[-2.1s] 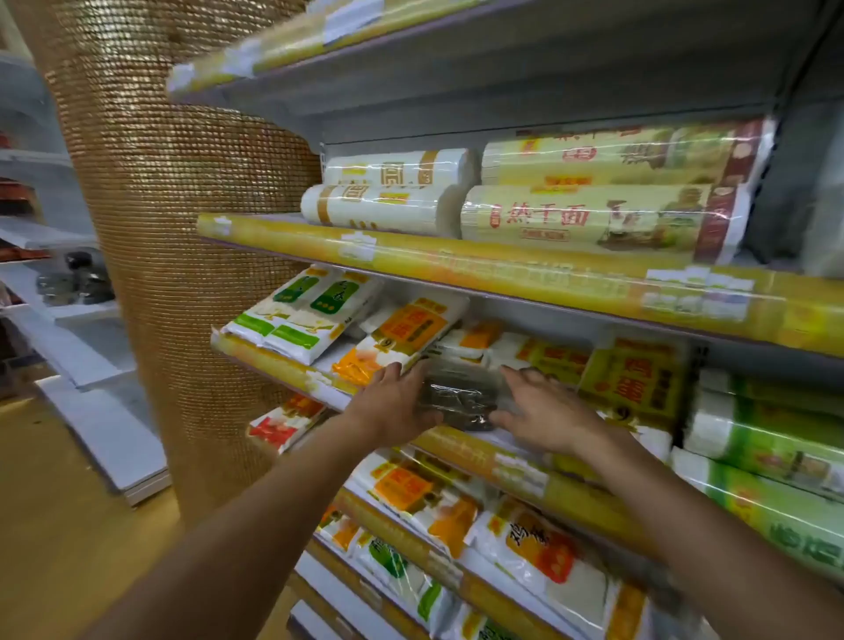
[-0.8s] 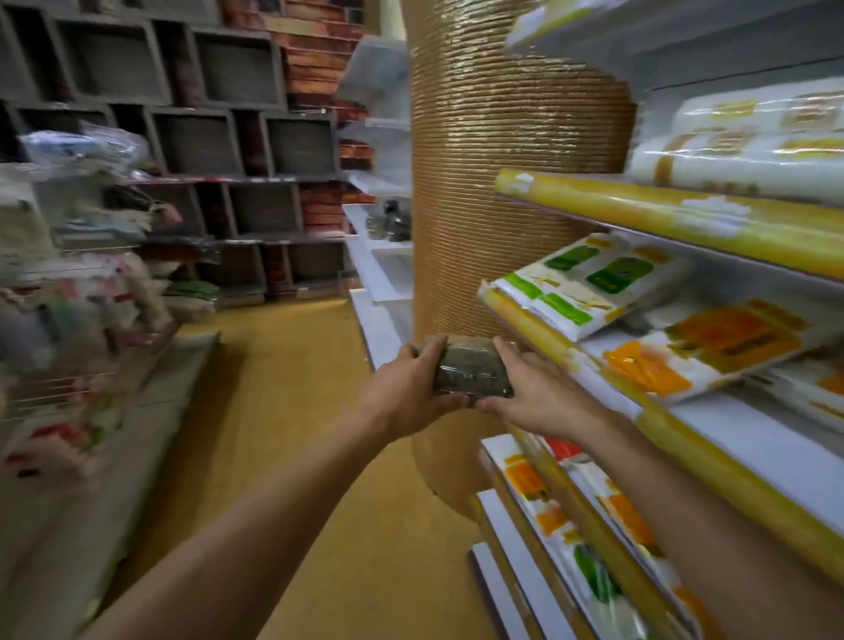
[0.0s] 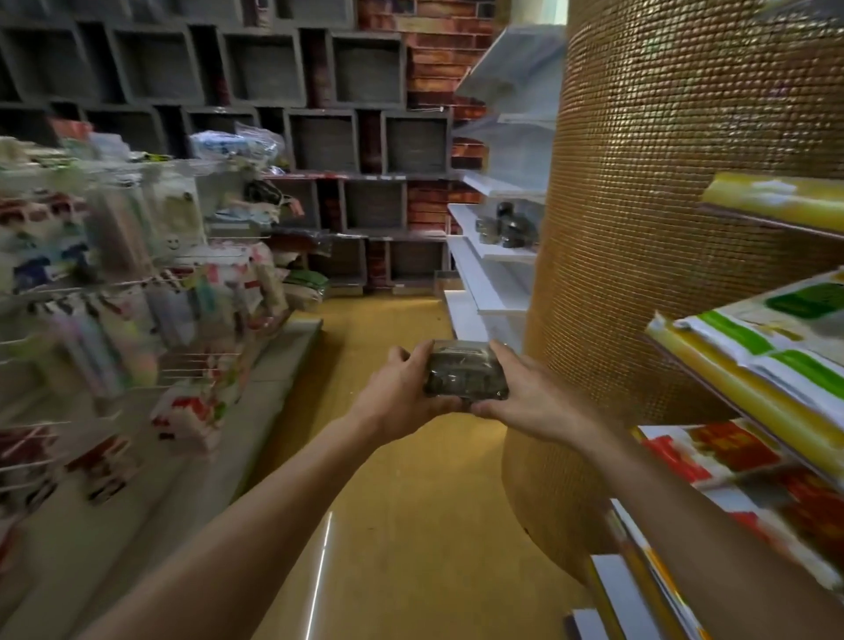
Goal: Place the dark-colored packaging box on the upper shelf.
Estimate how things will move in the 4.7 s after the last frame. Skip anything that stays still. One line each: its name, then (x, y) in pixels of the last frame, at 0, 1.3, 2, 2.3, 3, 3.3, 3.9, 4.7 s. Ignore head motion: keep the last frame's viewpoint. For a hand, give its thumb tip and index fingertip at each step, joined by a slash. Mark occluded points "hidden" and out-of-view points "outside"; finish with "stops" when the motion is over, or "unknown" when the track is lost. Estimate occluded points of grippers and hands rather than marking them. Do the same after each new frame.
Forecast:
dark green wrapped soap box: (464, 372) (409, 280) (398, 266) (406, 248) (392, 240) (383, 224) (384, 226) (406, 215)
left hand: (460, 396)/(437, 331) (405, 290)/(393, 259) (396, 272)/(388, 250) (403, 255)/(394, 234) (388, 244)/(384, 227) (379, 229)/(375, 211) (381, 229)/(378, 215) (402, 218)/(402, 207)
right hand: (469, 403)/(481, 337) (409, 296)/(419, 265) (400, 278)/(405, 254) (408, 260)/(412, 238) (391, 248)/(395, 234) (383, 232)/(389, 216) (385, 233)/(389, 220) (406, 221)/(411, 210)

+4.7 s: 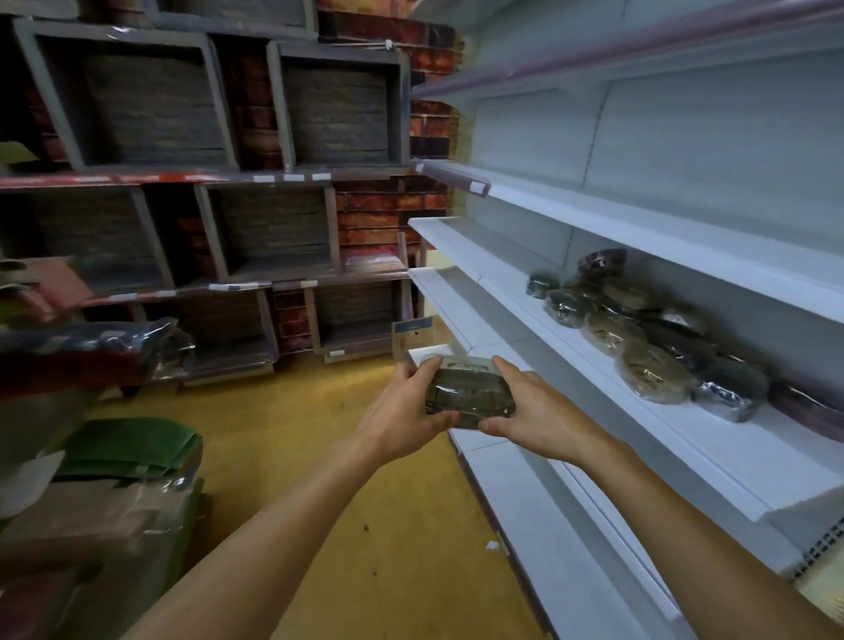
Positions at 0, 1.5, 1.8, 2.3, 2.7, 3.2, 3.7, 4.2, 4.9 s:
dark green wrapped soap box: (470, 389) (477, 259) (493, 248) (489, 223) (490, 197) (503, 180) (539, 180) stops
left hand: (458, 409)/(440, 346) (470, 266)/(467, 239) (485, 255)/(487, 230) (484, 230)/(494, 205) (485, 205)/(495, 178) (498, 188)/(505, 162) (534, 186)/(541, 162) stops
right hand: (478, 424)/(483, 361) (480, 274)/(496, 243) (494, 264)/(514, 234) (491, 238)/(518, 211) (491, 211)/(518, 181) (507, 194)/(528, 162) (541, 191)/(566, 163) stops

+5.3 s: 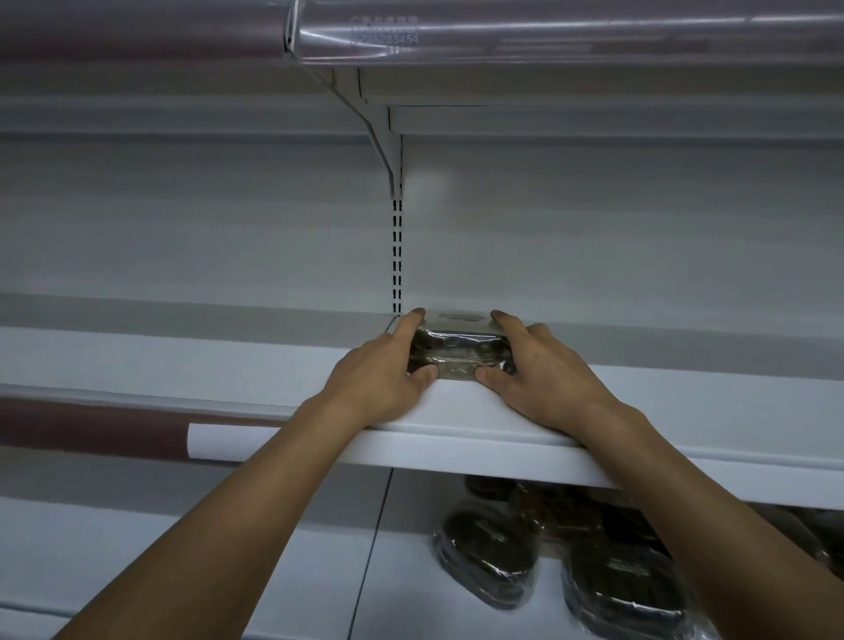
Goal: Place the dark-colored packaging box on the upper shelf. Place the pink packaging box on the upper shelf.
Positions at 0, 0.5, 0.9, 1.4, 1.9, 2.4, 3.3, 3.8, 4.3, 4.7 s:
dark green wrapped soap box: (459, 346) (455, 343) (456, 344) (458, 340) (450, 323) (445, 312) stops
left hand: (435, 362)/(422, 301) (433, 355)/(420, 293) (428, 358)/(414, 298) (434, 355)/(419, 299) (424, 330)/(418, 285) (419, 321)/(413, 274) (459, 410)/(454, 350) (468, 552)/(484, 509) (470, 571)/(479, 499) (477, 601)/(478, 512)
right hand: (477, 363)/(494, 303) (479, 361)/(494, 301) (478, 363)/(493, 303) (478, 359)/(489, 302) (473, 330)/(473, 296) (472, 323)/(472, 280) (484, 395)/(475, 335) (529, 566)/(508, 504) (521, 593)/(523, 527) (500, 608)/(513, 536)

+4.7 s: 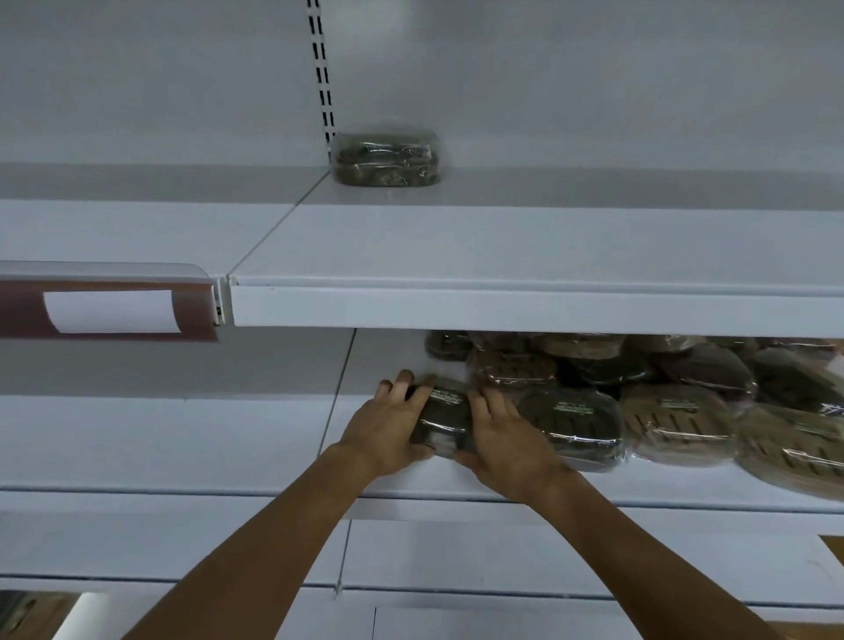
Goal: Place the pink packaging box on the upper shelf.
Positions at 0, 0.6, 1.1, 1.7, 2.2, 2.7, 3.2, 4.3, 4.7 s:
dark green wrapped soap box: (444, 417) (437, 466) (435, 459) (434, 314) (408, 228) (394, 189) (393, 182) (382, 187) (382, 187)
left hand: (432, 448)/(434, 373) (431, 497)/(418, 411) (431, 525)/(412, 386) (413, 418)/(393, 191) (395, 255)/(373, 152) (382, 211)/(352, 139) (361, 207)/(328, 136) (450, 433)/(453, 384) (480, 416)/(472, 364)
right hand: (453, 452)/(467, 392) (442, 509)/(457, 415) (449, 533)/(458, 376) (483, 415)/(480, 170) (433, 270)/(440, 158) (410, 218)/(427, 136) (422, 210)/(448, 144) (547, 430)/(530, 402) (542, 421)/(535, 385)

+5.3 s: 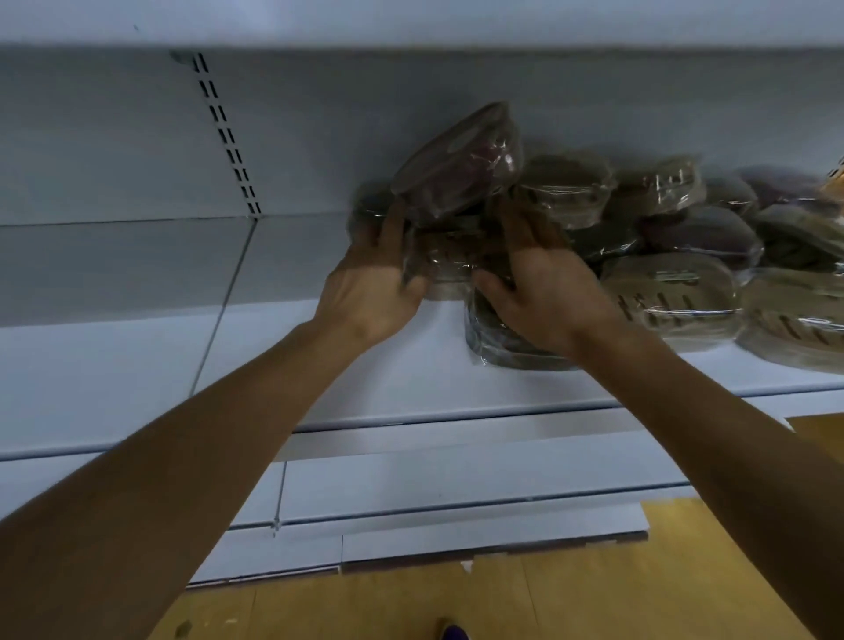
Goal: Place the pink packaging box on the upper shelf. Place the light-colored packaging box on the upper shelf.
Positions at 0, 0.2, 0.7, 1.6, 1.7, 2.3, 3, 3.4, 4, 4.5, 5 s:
pink wrapped soap box: (458, 165) (449, 166) (445, 177) (330, 359) (316, 373) (245, 361) outside hidden hidden outside outside
left hand: (427, 263)/(404, 196) (430, 224)/(393, 177) (430, 232)/(400, 183) (312, 352)/(285, 281) (306, 372)/(266, 279) (141, 272)/(243, 259) (75, 563)/(27, 246) unknown
right hand: (480, 267)/(500, 195) (488, 234)/(520, 181) (473, 175)/(511, 175) (440, 318)/(431, 288) (449, 304)/(417, 300) (386, 268)/(367, 295) (24, 475)/(334, 168) unknown

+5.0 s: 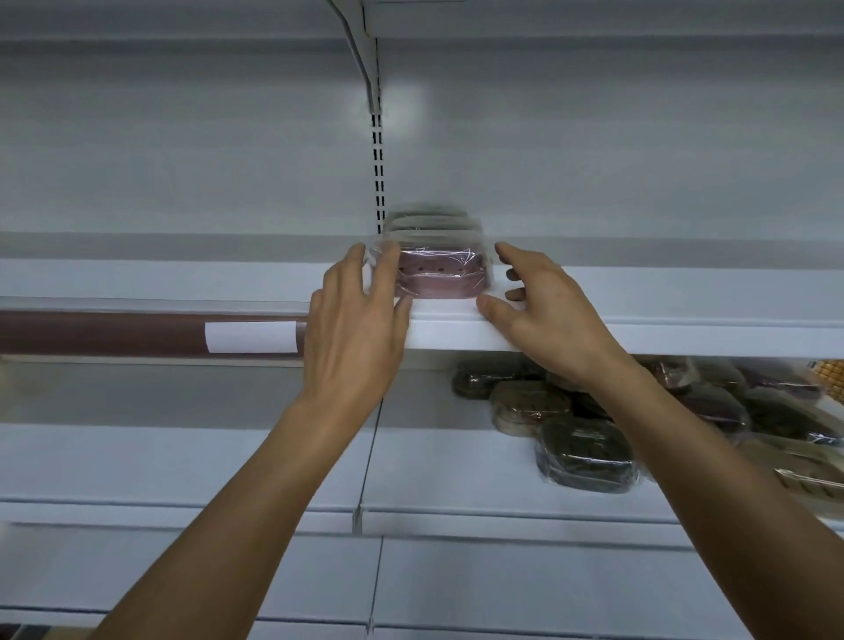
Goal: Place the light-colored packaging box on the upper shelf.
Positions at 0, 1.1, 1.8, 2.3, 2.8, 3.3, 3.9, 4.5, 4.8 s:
dark olive wrapped soap box: (587, 453) (587, 453) (595, 450) (598, 470) (670, 475) outside (651, 275) (611, 254) (621, 254)
left hand: (403, 304)/(389, 254) (562, 460)/(540, 404) (589, 488)/(565, 416) (597, 515)/(564, 437) (670, 519)/(623, 414) outside/(759, 314) (641, 296)/(609, 232) (583, 273)/(558, 217) (604, 344)/(590, 289)
right hand: (481, 297)/(493, 242) (630, 465)/(620, 412) (601, 487)/(610, 425) (603, 511)/(608, 448) (681, 515)/(665, 414) outside/(798, 306) (658, 292)/(650, 227) (639, 275)/(644, 225) (672, 329)/(663, 273)

